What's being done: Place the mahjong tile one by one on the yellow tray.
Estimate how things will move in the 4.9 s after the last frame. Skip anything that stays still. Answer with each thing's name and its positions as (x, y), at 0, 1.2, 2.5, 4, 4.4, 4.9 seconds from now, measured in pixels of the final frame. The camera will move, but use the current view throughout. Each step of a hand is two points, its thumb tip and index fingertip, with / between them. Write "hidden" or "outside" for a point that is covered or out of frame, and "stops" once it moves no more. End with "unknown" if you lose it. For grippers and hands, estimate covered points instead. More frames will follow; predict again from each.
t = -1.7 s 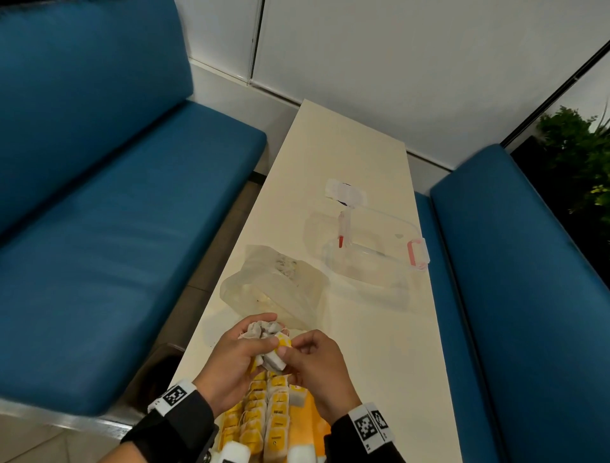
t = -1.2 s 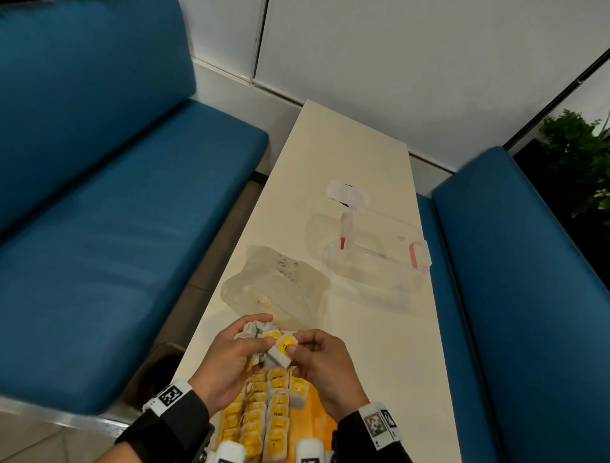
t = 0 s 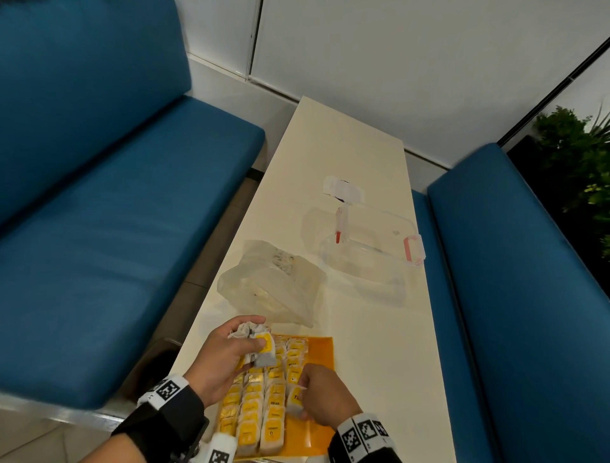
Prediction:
yellow-tagged tea bag tile: (265, 348) (270, 355) (295, 402) (293, 396) stops
left hand: (265, 344)/(268, 323) (271, 350)/(272, 327) (268, 341)/(266, 325) (264, 328)/(268, 316) (271, 330)/(270, 319) (277, 327)/(274, 313)
right hand: (305, 390)/(299, 386) (284, 347)/(290, 343) (303, 395)/(302, 388) (286, 340)/(291, 341) stops

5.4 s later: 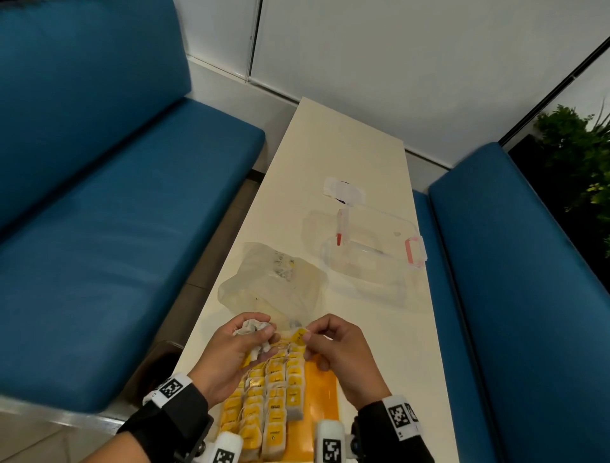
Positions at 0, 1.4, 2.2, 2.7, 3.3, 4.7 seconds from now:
bunch of white tea bags with yellow tags: (253, 333) (254, 342) (255, 349) (258, 339) (262, 336) (268, 353)
yellow-tagged tea bag tile: (298, 339) (294, 411) (294, 408) hidden hidden (295, 407)
yellow-tagged tea bag tile: hidden hidden (244, 365) (254, 361) (260, 355) (299, 351)
left hand: (271, 330)/(272, 320) (271, 340)/(270, 333) (262, 327)/(272, 328) (259, 314)/(279, 323) (262, 311)/(281, 320) (295, 359)/(299, 352)
right hand: (305, 337)/(308, 337) (293, 414)/(301, 399) (293, 401)/(295, 394) (258, 370)/(245, 351) (260, 360)/(255, 352) (302, 352)/(303, 354)

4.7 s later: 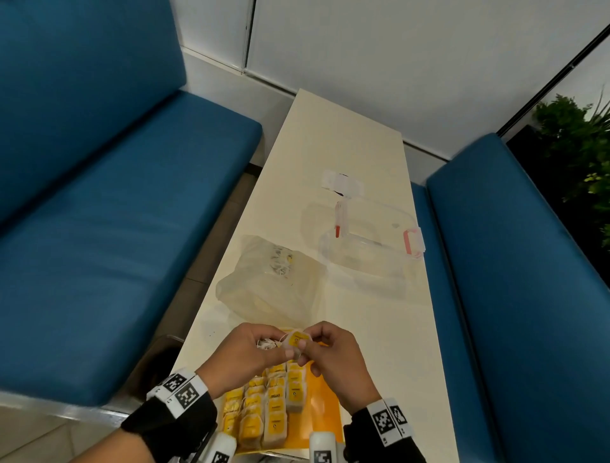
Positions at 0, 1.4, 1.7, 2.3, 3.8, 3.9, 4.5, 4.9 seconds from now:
bunch of white tea bags with yellow tags: (268, 344) (261, 343) (259, 351) (267, 345) (253, 341) stops
yellow-tagged tea bag tile: (298, 342) (295, 403) (296, 402) hidden hidden hidden hidden hidden
yellow-tagged tea bag tile: hidden hidden (282, 346) (275, 358) (303, 409) (302, 413) (296, 414) (295, 411)
left hand: (295, 349)/(299, 342) (279, 340)/(278, 319) (268, 318)/(285, 336) (274, 316)/(295, 335) (270, 344)/(275, 338) (270, 343)/(274, 335) (272, 344)/(268, 320) (271, 345)/(271, 320)
right hand: (301, 342)/(302, 344) (301, 391)/(303, 380) (294, 348)/(292, 344) (263, 363)/(257, 350) (310, 402)/(310, 399) (312, 401)/(307, 399) (307, 408)/(302, 398) (306, 405)/(302, 391)

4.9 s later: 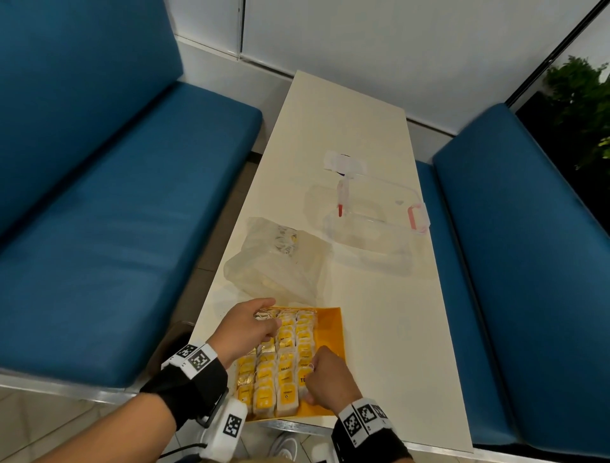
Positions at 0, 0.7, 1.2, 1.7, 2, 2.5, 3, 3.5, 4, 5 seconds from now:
bunch of white tea bags with yellow tags: (264, 315) (273, 331) (262, 333) (260, 316) (273, 324) (279, 322) (269, 322) (270, 324) (270, 323) hidden
yellow-tagged tea bag tile: hidden (288, 323) (291, 322) (298, 322) (295, 340) (302, 327) (312, 383) (305, 393) stops
left hand: (279, 321)/(278, 298) (286, 313)/(299, 320) (275, 322)/(288, 316) (273, 322)/(281, 308) (294, 338)/(300, 330) (306, 332)/(303, 328) (282, 327)/(290, 315) (279, 328)/(285, 312) (279, 328)/(285, 314) (275, 288)/(298, 314)
right hand: (316, 376)/(312, 364) (289, 326)/(281, 308) (303, 324)/(300, 317) (309, 321)/(305, 317) (294, 335)/(295, 328) (311, 325)/(312, 323) (324, 373)/(319, 373) (318, 382)/(311, 378) (319, 380)/(310, 372) (285, 323)/(276, 309)

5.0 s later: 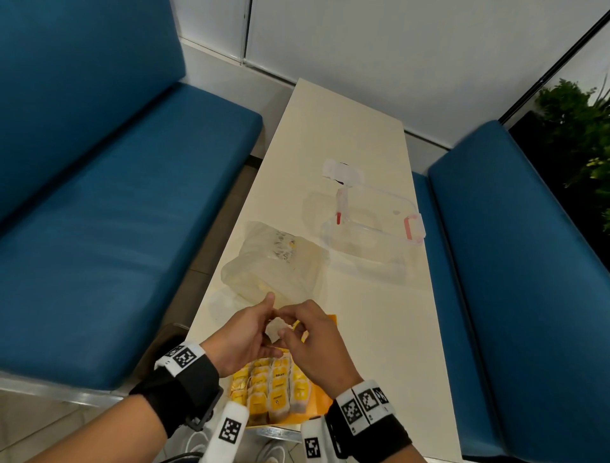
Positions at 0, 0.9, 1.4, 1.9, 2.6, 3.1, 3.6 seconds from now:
yellow-tagged tea bag tile: (277, 329) (289, 325) (306, 371) (298, 406) (298, 407) hidden hidden
left hand: (272, 293)/(295, 320) (293, 335)/(296, 327) (264, 322)/(267, 312) (244, 330)/(251, 306) (238, 288)/(241, 271) (242, 234)/(244, 225) (259, 260)/(258, 261)
right hand: (282, 329)/(274, 315) (298, 327)/(293, 315) (313, 362)/(312, 362) (307, 396)/(301, 389) (292, 309)/(312, 289) (330, 232)/(324, 232) (305, 275)/(303, 277)

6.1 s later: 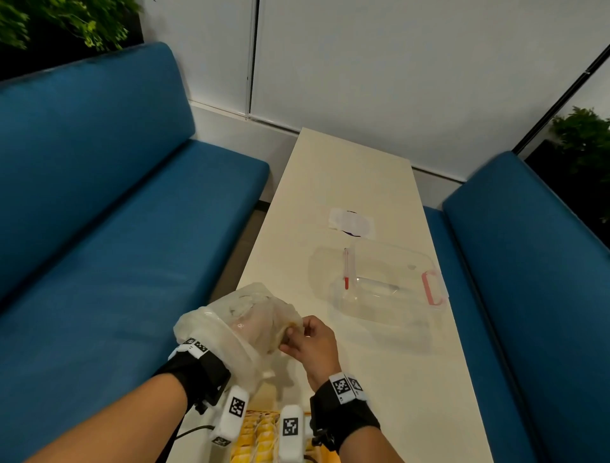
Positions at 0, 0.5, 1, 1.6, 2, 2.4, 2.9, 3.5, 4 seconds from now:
translucent plastic bag: (243, 327) (244, 330) (255, 330) (272, 299) (272, 296) (277, 310) (260, 328) stops
bunch of white tea bags with yellow tags: hidden hidden hidden hidden (221, 310) (214, 338) (264, 390) (281, 407) (270, 411)
yellow-tagged tea bag tile: hidden hidden hidden hidden hidden hidden hidden (299, 390) (325, 405)
right hand: (288, 332)/(292, 333) (295, 333)/(287, 332) (315, 333)/(315, 331) (315, 312)/(311, 316) (318, 302)/(314, 308) (315, 315)/(313, 319) (278, 382)/(266, 358) (294, 394)/(308, 403) (326, 399)/(332, 406)

